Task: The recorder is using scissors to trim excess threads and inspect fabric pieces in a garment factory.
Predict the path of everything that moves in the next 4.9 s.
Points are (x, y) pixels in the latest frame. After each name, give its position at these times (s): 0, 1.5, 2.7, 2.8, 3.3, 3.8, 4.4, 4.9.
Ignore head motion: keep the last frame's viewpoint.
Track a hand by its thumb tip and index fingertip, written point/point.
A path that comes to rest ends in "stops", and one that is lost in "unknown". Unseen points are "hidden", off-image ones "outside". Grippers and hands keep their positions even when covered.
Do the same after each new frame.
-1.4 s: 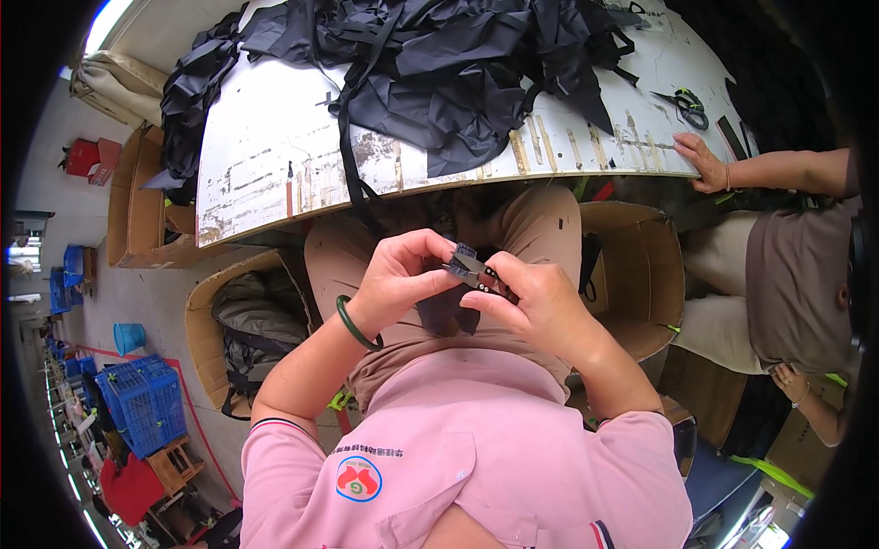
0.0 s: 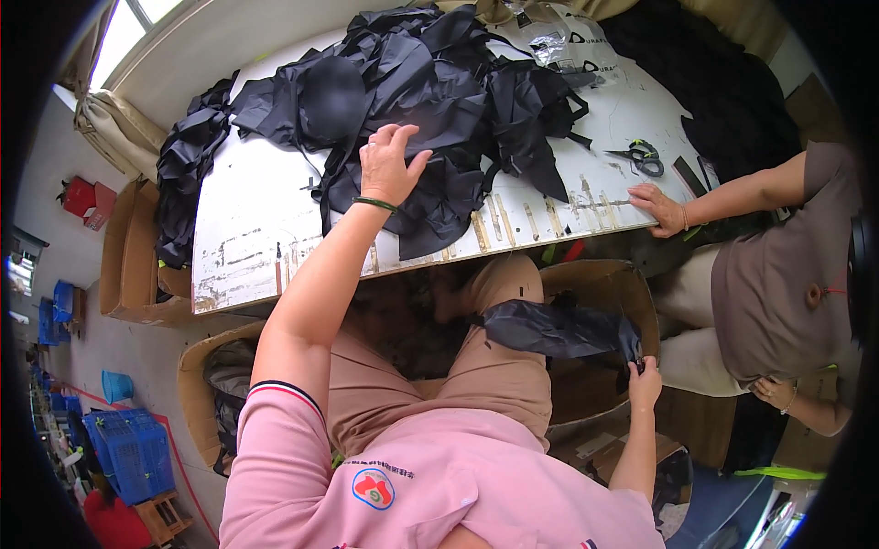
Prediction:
small dark thread snips: (640, 365) (436, 318) (358, 309) (380, 310) (463, 326) (548, 339) (445, 309) (435, 309)
black fabric piece with strap: hidden (308, 313) (343, 345) (364, 354) (387, 373) (411, 392) (379, 368) (403, 360)
left hand: (426, 167)/(417, 132) (292, 287)/(312, 263) (333, 347)/(326, 309) (347, 339)/(345, 318) (334, 379)/(353, 351) (433, 366)/(425, 350) (378, 354)/(381, 339) (399, 316)/(419, 288)
right hand: (632, 362)/(644, 359) (401, 350)/(399, 319) (355, 339)/(363, 320) (370, 342)/(380, 324) unknown

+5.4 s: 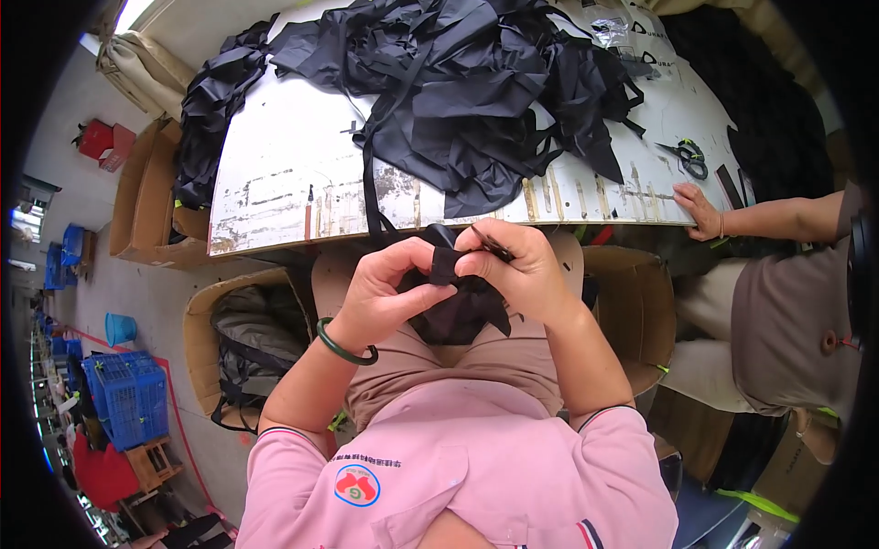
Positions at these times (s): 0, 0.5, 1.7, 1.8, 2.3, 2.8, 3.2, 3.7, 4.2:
small dark thread snips: (494, 248) (485, 247) (465, 284) (466, 287) (470, 291) (472, 291) (486, 295) (491, 312) (488, 312)
black fabric piece with strap: (456, 295) (457, 303) (454, 271) (453, 272) (458, 269) (461, 273) (454, 310) (460, 330) (466, 338)
left hand: (449, 295)/(448, 276) (442, 285)/(437, 276) (447, 287)/(441, 280) (448, 290)/(441, 282) (454, 300)/(447, 289) (457, 302)/(453, 294) (447, 311)/(445, 301) (450, 327)/(451, 314) (453, 334)/(453, 324)
right hand: (459, 268)/(463, 256) (464, 265)/(459, 259) (459, 302)/(464, 316) (452, 305)/(465, 311) (451, 308)/(475, 305) (459, 308)/(471, 309) (480, 313)/(490, 323) (477, 334)/(505, 321) (478, 332)/(505, 325)

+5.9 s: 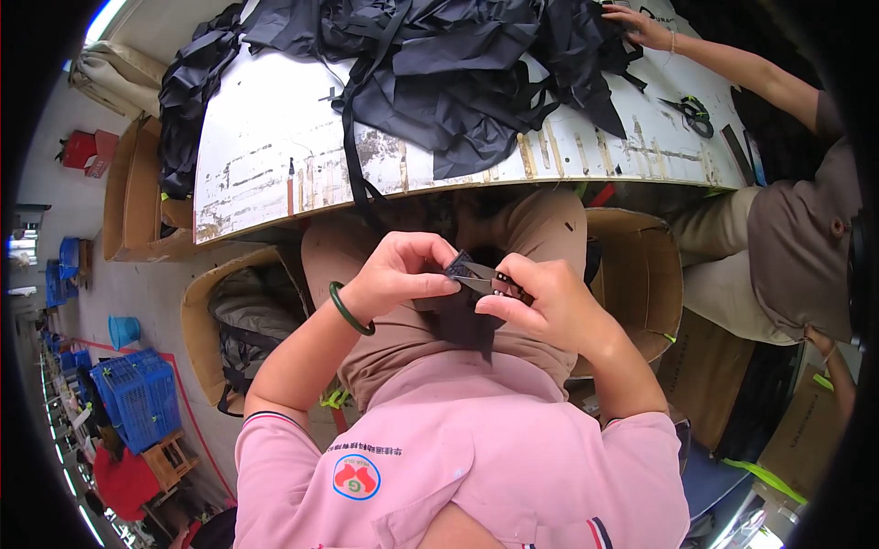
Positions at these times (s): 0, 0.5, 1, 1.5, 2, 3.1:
small dark thread snips: (496, 283) (493, 280) (485, 283) (633, 280) (637, 357) (416, 340)
black fabric piece with strap: (463, 305) (468, 284) (468, 287) (554, 274) (601, 291) (601, 291)
black fabric piece with strap: hidden hidden hidden hidden (449, 51) (451, 216)
left hand: (451, 287)/(456, 274) (457, 285)/(461, 275) (456, 286)/(458, 276) (483, 200)/(490, 174) (428, 70)/(420, 68) (397, 229)/(437, 222)
right hand: (482, 308)/(509, 291) (475, 310)/(498, 288) (478, 305)/(501, 285) (604, 279)/(615, 280) (635, 347)/(643, 348) (429, 340)/(411, 329)

